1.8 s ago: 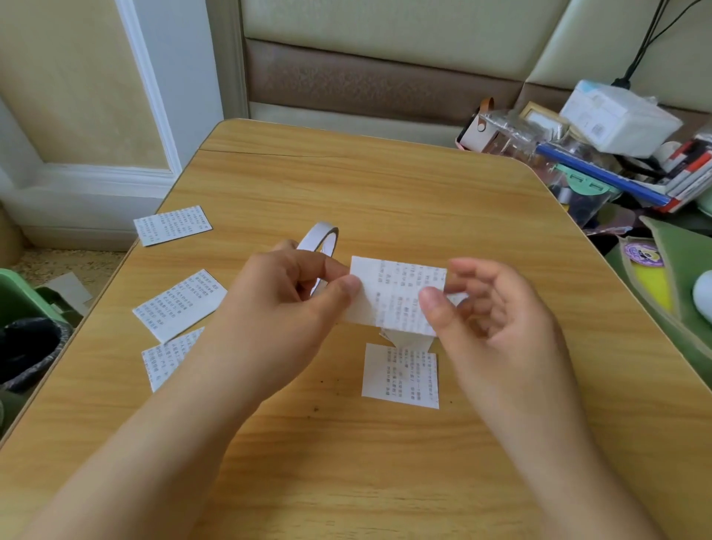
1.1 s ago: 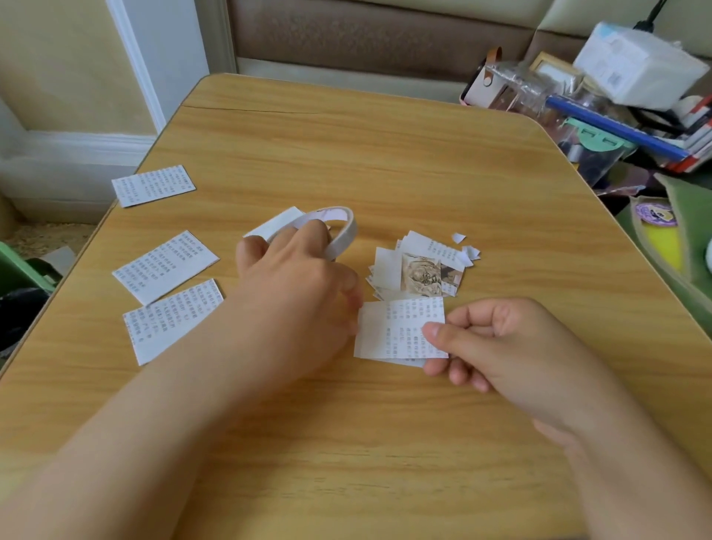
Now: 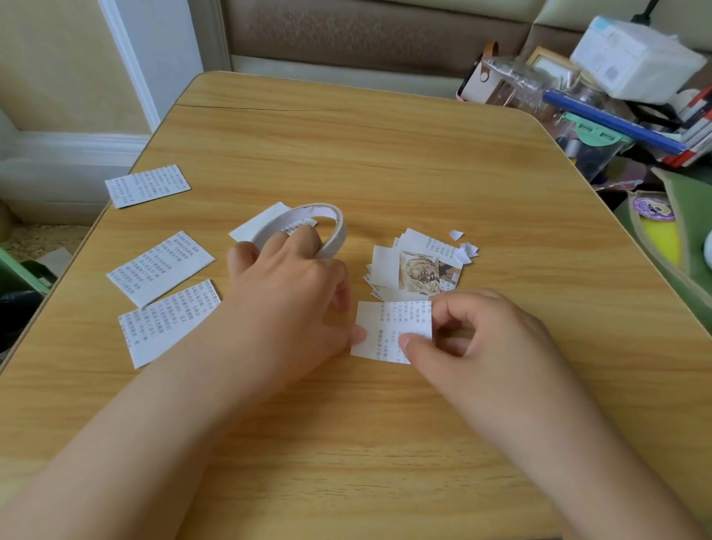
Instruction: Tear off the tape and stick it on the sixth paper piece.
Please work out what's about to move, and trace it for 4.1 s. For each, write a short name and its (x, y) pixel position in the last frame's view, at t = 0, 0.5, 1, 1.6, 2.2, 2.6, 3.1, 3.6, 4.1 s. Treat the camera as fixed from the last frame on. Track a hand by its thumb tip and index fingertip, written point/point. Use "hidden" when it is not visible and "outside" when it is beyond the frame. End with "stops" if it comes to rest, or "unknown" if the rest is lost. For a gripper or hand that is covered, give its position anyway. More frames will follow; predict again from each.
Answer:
white tape roll: (309, 226) (288, 181) (297, 177) (287, 180) (270, 162) (281, 184) (272, 184) (309, 199) (295, 265)
printed paper piece: (392, 331) (421, 255) (390, 225) (386, 218) (385, 214) (379, 221) (374, 221) (419, 230) (374, 264)
printed paper piece: hidden hidden hidden hidden hidden hidden hidden (382, 236) (360, 216)
left hand: (378, 319)/(350, 295) (338, 213)/(349, 236) (356, 203)/(365, 227) (354, 206)/(359, 227) (363, 183)/(367, 217) (359, 182)/(354, 228) (340, 188)/(335, 229) (349, 197)/(340, 274) (335, 225)/(330, 253)
right hand: (398, 334)/(423, 345) (430, 261)/(442, 275) (406, 240)/(406, 237) (401, 215)/(419, 222) (414, 215)/(415, 226) (407, 220)/(410, 234) (403, 222)/(409, 242) (409, 232)/(414, 233) (414, 243)/(400, 266)

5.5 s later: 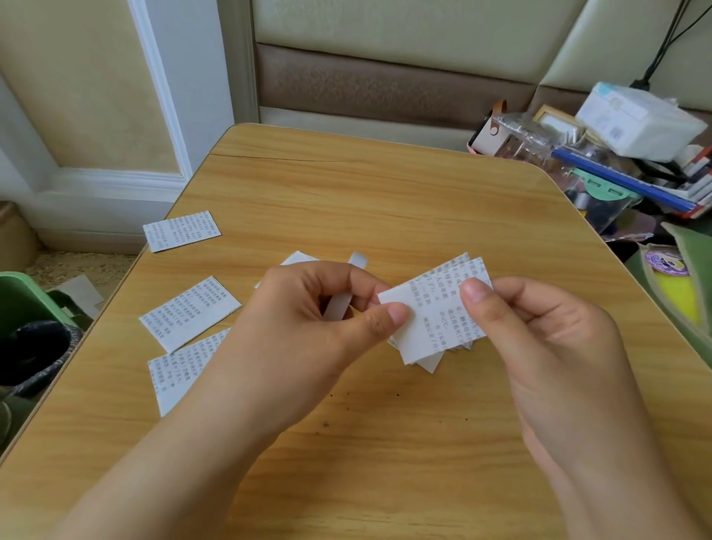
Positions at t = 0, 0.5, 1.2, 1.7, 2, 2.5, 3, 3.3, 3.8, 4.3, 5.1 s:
white tape roll: (348, 284) (346, 284) (347, 283) (351, 281) (355, 274) (354, 260) (342, 261) (338, 261) (337, 262) (340, 261) (340, 289)
printed paper piece: (439, 313) (436, 312) (438, 311) (439, 311) (443, 315) (419, 301) (415, 308) (413, 309) (412, 310) (415, 306) (409, 284)
left hand: (433, 313)/(390, 318) (416, 303)/(397, 314) (416, 300)/(402, 312) (422, 309)/(410, 310) (442, 322)/(410, 323) (429, 302)/(415, 295) (432, 284)/(410, 291) (415, 284)/(406, 286) (425, 282)/(403, 293) (406, 283)/(405, 291) (395, 272)/(395, 274)
right hand: (469, 287)/(446, 289) (466, 284)/(446, 293) (459, 276)/(469, 283) (460, 278)/(475, 285) (451, 283)/(474, 291) (436, 300)/(448, 298) (435, 290)/(441, 291) (433, 292)/(440, 291) (431, 291)/(438, 293) (433, 287)/(442, 288) (425, 289)/(416, 299)

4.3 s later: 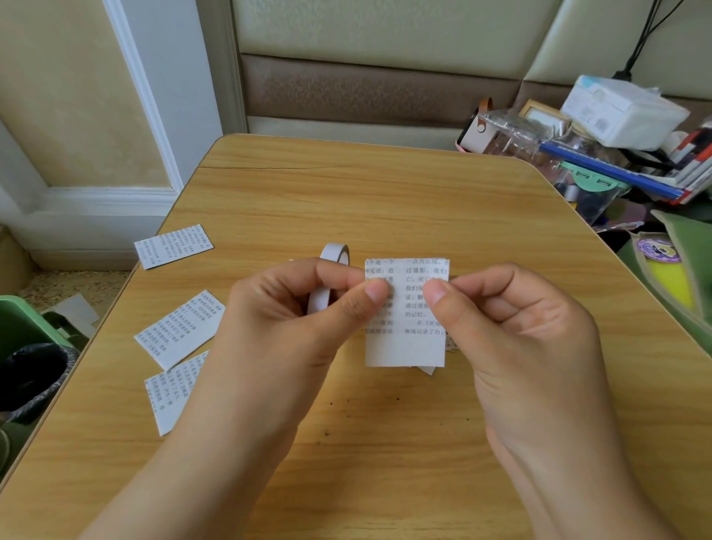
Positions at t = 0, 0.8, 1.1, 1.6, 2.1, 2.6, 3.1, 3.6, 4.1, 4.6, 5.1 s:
white tape roll: (329, 271) (331, 298) (324, 273) (333, 275) (332, 275) (332, 277) (346, 261) (331, 266) (325, 276) (323, 277) (316, 274)
printed paper piece: (406, 312) (399, 289) (405, 291) (410, 291) (409, 291) (410, 291) (385, 316) (374, 306) (400, 277) (404, 298) (402, 299)
left hand: (396, 289)/(395, 297) (385, 279)/(385, 280) (381, 283)/(376, 299) (377, 276)/(379, 318) (398, 277)/(384, 312) (404, 288)/(381, 320) (398, 296)/(404, 308) (374, 286)/(387, 302) (383, 274)/(372, 321) (376, 280)/(370, 312) (376, 286)/(360, 330)
right hand: (424, 291)/(433, 292) (415, 293)/(409, 303) (418, 276)/(428, 295) (438, 278)/(434, 290) (438, 264)/(439, 301) (444, 266)/(435, 306) (406, 308)/(401, 310) (397, 293)/(397, 324) (411, 276)/(421, 317) (403, 292)/(393, 299) (412, 284)/(407, 305)

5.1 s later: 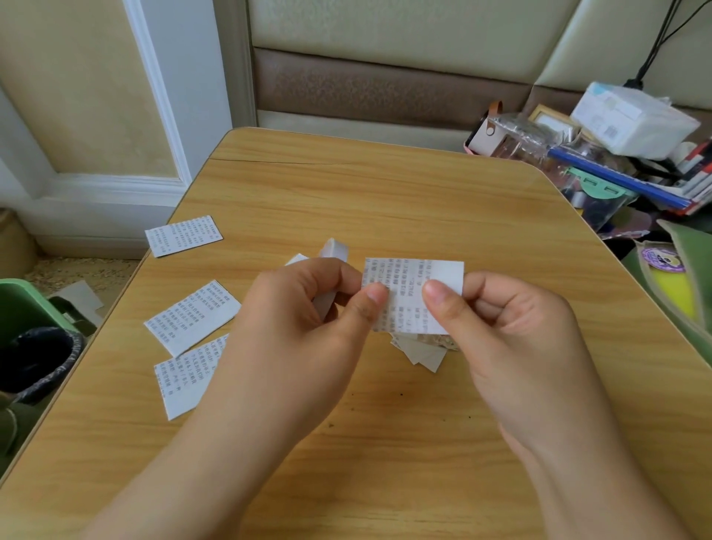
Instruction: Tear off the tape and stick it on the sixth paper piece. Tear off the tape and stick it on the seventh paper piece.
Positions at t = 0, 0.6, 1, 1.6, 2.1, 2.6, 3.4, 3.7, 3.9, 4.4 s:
white tape roll: (330, 267) (276, 279) (276, 285) (281, 288) stops
printed paper piece: (413, 295) (368, 378) (366, 379) (353, 384) (353, 386) (354, 382) (354, 382) (354, 383) (361, 379) (353, 383)
left hand: (388, 281)/(372, 323) (369, 373)/(340, 350) (368, 380)/(339, 352) stops
right hand: (424, 281)/(416, 301) (374, 346)/(387, 335) (377, 352)/(387, 366) (337, 364)/(348, 380) (327, 380)/(335, 388) (340, 369)/(350, 377) (341, 365)/(353, 375) (327, 374)/(337, 376) (367, 356)/(387, 373) (338, 376)/(352, 383)

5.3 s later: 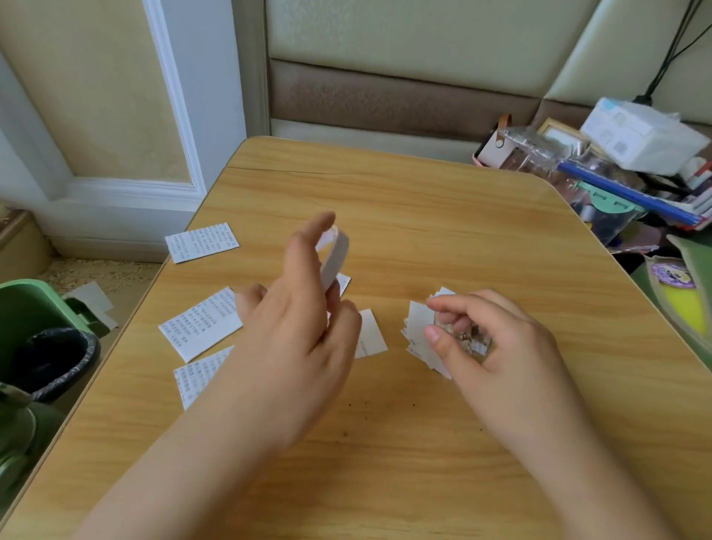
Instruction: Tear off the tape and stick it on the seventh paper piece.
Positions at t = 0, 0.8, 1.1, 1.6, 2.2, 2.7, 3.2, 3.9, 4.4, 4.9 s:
white tape roll: (333, 262) (376, 271) (371, 275) (369, 276) (373, 286) (385, 310) (343, 286) (375, 335) (381, 350) (374, 351)
small piece of white tape: hidden hidden hidden hidden hidden (396, 305) (507, 256) (431, 260) (431, 270) (424, 270)
left hand: (345, 289)/(359, 220) (405, 315)/(433, 281) (399, 314)/(433, 282) (401, 308)/(425, 300) (399, 311)/(426, 319) (392, 307)/(422, 312) (371, 278)/(393, 227) (417, 292)/(447, 264) (435, 317)/(467, 281) (416, 312)/(447, 280)
right hand: (421, 325)/(419, 307) (410, 293)/(413, 253) (408, 297)/(404, 278) (399, 303)/(427, 259) (400, 304)/(396, 304) (402, 306)/(393, 304) (511, 273)/(507, 254) (502, 318)/(427, 256) (480, 316)/(434, 266) (483, 313)/(445, 242)

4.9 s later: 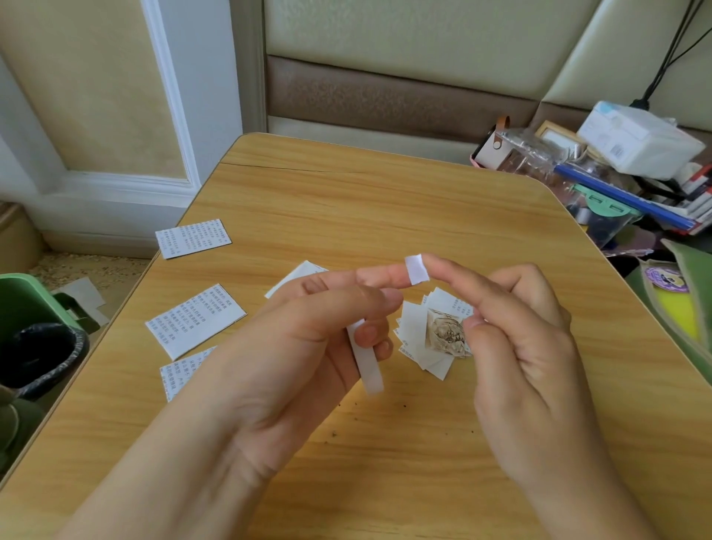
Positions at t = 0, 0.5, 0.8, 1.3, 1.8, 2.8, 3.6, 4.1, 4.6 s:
white tape roll: (364, 351) (336, 265) (350, 274) (358, 278) (360, 281) (363, 284) (366, 282) (372, 328) (367, 329)
small piece of white tape: (416, 268) (432, 261) (447, 278) (454, 287) (455, 289) (457, 292) (453, 295) (449, 295) (448, 292)
left hand: (407, 311)/(440, 279) (416, 362)/(475, 266) (413, 352)/(487, 281) (421, 358)/(499, 288) (425, 366)/(497, 288) (422, 376)/(494, 295) (428, 386)/(427, 327) (398, 373)/(474, 305) (423, 382)/(421, 325)
right hand: (476, 313)/(438, 240) (454, 297)/(442, 285) (450, 292)/(445, 285) (454, 297)/(446, 295) (453, 301)/(442, 307) (452, 304)/(445, 302) (449, 311)/(447, 318) (448, 317)/(441, 302) (453, 309)/(448, 314)

